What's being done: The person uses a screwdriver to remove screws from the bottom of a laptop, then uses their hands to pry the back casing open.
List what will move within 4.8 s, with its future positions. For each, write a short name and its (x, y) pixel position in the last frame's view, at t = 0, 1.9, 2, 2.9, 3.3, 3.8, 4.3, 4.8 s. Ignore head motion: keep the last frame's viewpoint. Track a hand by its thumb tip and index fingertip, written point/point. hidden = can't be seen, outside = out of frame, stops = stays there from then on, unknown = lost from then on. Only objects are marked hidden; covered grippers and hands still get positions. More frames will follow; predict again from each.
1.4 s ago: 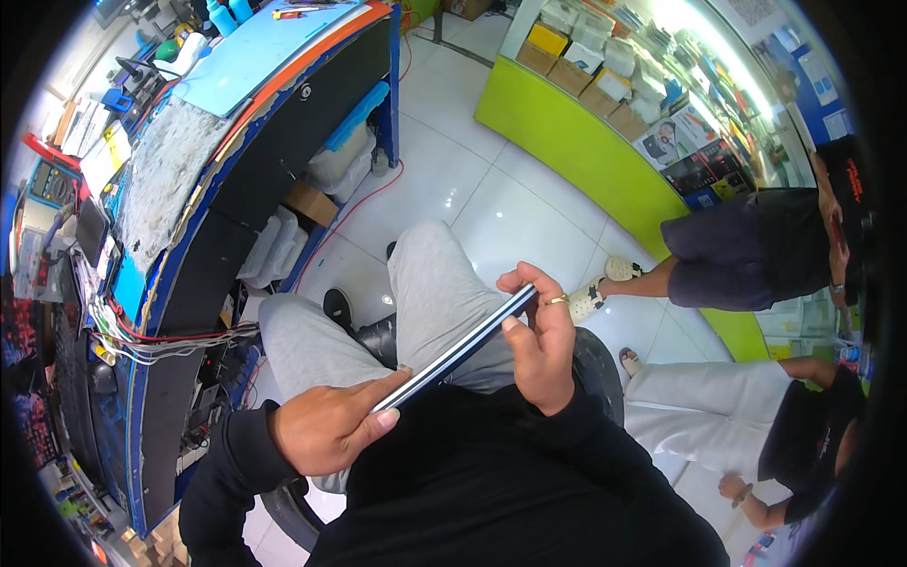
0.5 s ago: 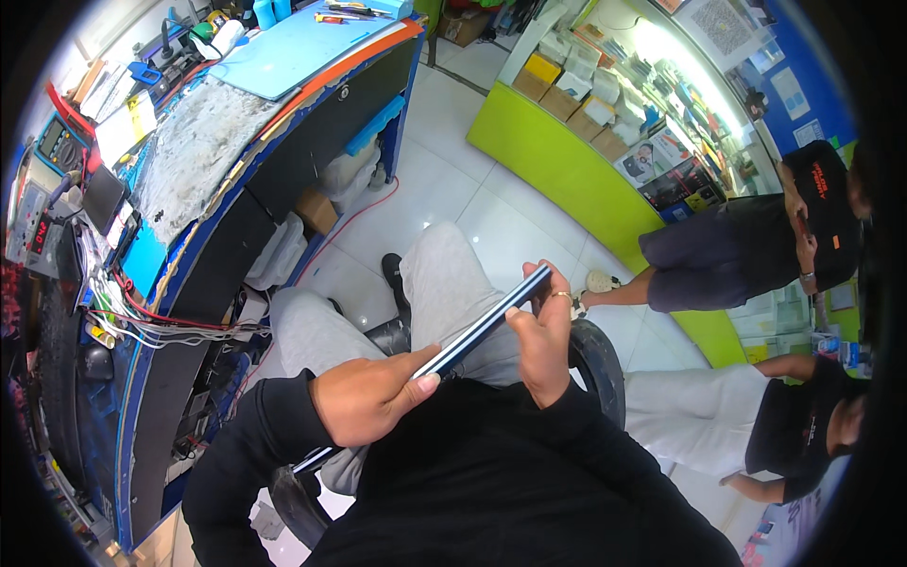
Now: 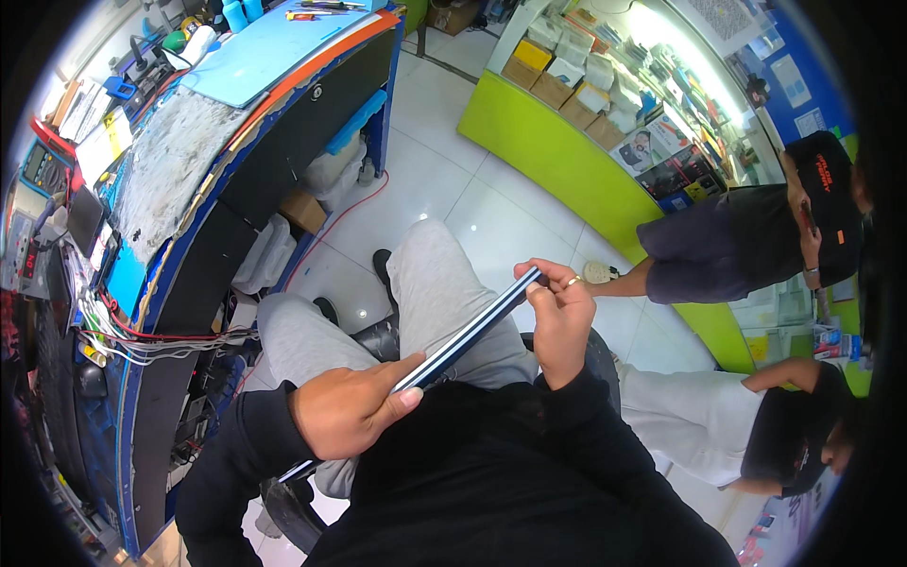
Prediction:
silver laptop with black bottom casing: (429, 373) (422, 378) (423, 379) (426, 367) (417, 360) (394, 360) (370, 370) (401, 364)
left hand: (417, 395)/(419, 357) (419, 416)/(418, 357) (421, 424)/(418, 357) (336, 382)/(280, 379) (316, 381)/(287, 384) (325, 377)/(299, 371) (298, 389)/(285, 381) (302, 395)/(294, 379)
right hand: (529, 287)/(531, 262) (508, 309)/(539, 260) (514, 305)/(540, 260) (534, 344)/(533, 321) (534, 320)/(533, 290) (522, 314)/(524, 337) (405, 347)/(396, 402) (331, 385)/(346, 438)

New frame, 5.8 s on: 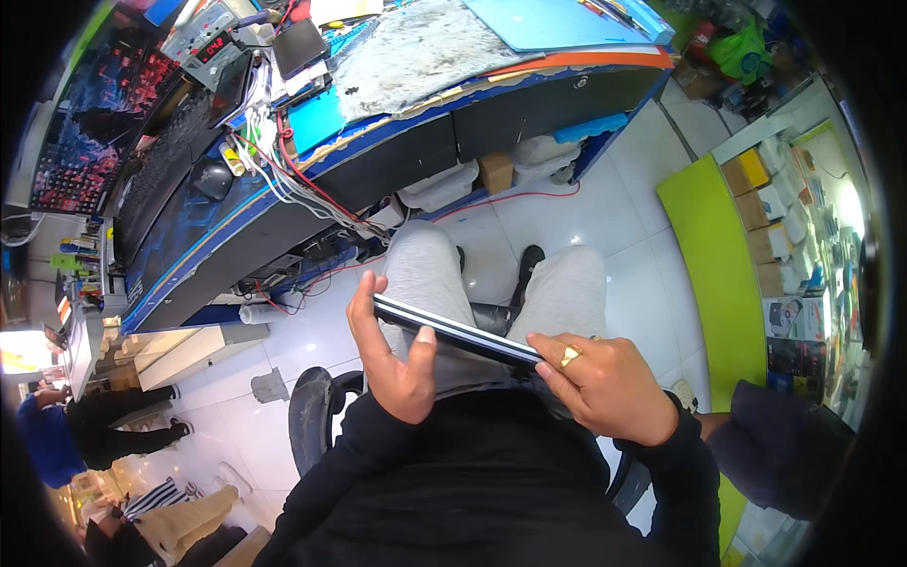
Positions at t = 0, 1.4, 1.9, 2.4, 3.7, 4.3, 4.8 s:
silver laptop with black bottom casing: (510, 356) (502, 361) (498, 363) (491, 361) (479, 357) (479, 352) (489, 351)
left hand: (429, 335)/(367, 273) (351, 318)/(369, 282) (352, 326)/(365, 303) (353, 326)/(365, 307) (385, 330)/(406, 297) (373, 331)/(386, 323) (379, 337)/(384, 324)
right hand: (541, 370)/(537, 344) (539, 376)/(530, 345) (537, 378)/(528, 346) (519, 386)/(501, 364) (506, 377)/(512, 375) (502, 367)/(507, 364) (495, 370)/(503, 366)

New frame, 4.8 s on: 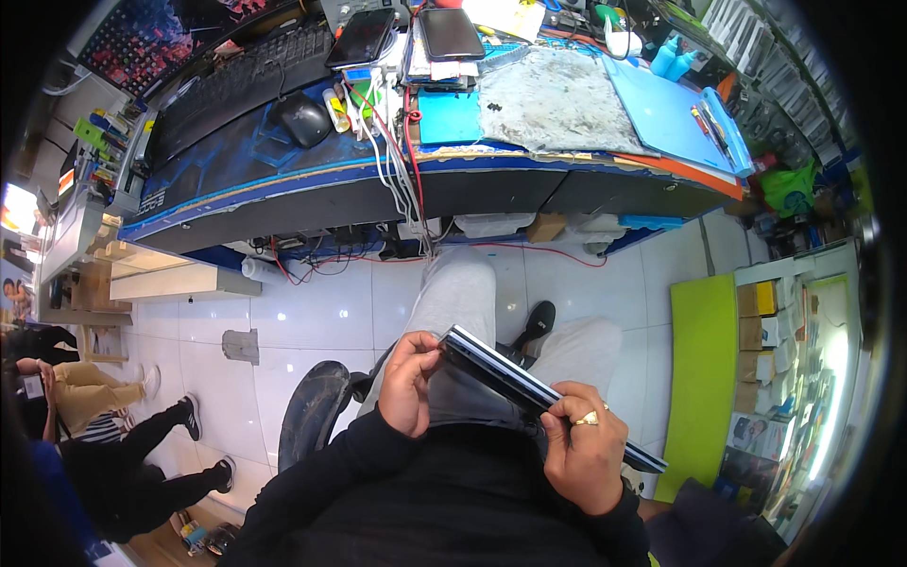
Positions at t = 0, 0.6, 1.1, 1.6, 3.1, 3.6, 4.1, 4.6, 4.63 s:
silver laptop with black bottom casing: (539, 398) (537, 402) (535, 394) (534, 393) (537, 409) (560, 415) (570, 436) (593, 441) (592, 440)
left hand: (426, 352)/(433, 341) (422, 349)/(429, 339) (431, 347)/(437, 341) (436, 354)/(441, 346) (438, 334)/(404, 361) (528, 400)/(513, 397) (533, 437)/(524, 426) (532, 430)/(577, 459) (533, 433)/(577, 459)
right hand: (544, 417)/(556, 416) (543, 419)/(552, 418) (549, 415)/(559, 416) (550, 417)/(559, 416) (590, 476)/(607, 466) (595, 464)/(612, 467) (656, 483)/(669, 471) (616, 488)/(638, 464) (617, 488)/(638, 464)

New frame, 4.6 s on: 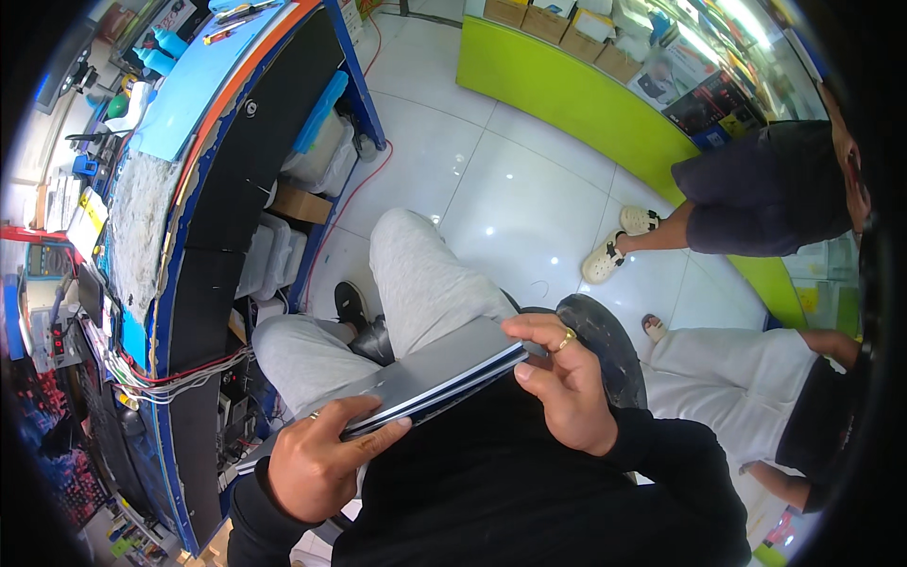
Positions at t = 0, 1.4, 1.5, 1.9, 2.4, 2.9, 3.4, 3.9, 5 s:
silver laptop with black bottom casing: (401, 393) (405, 389) (405, 389) (408, 389) (408, 390) (403, 371) (357, 324) (368, 342) (357, 341)
left hand: (346, 444)/(403, 425) (340, 438)/(413, 429) (344, 436)/(415, 429) (349, 437)/(415, 423) (341, 436)/(403, 432) (331, 402)/(384, 396) (320, 272)/(332, 275) (288, 296)/(290, 306) (309, 402)/(304, 398)
right hand: (517, 372)/(506, 331) (517, 331)/(491, 308) (518, 323)/(493, 310) (507, 332)/(489, 322) (497, 332)/(478, 329) (506, 360)/(494, 346) (450, 264)/(473, 279) (448, 257)/(471, 279) (447, 247)/(460, 267)

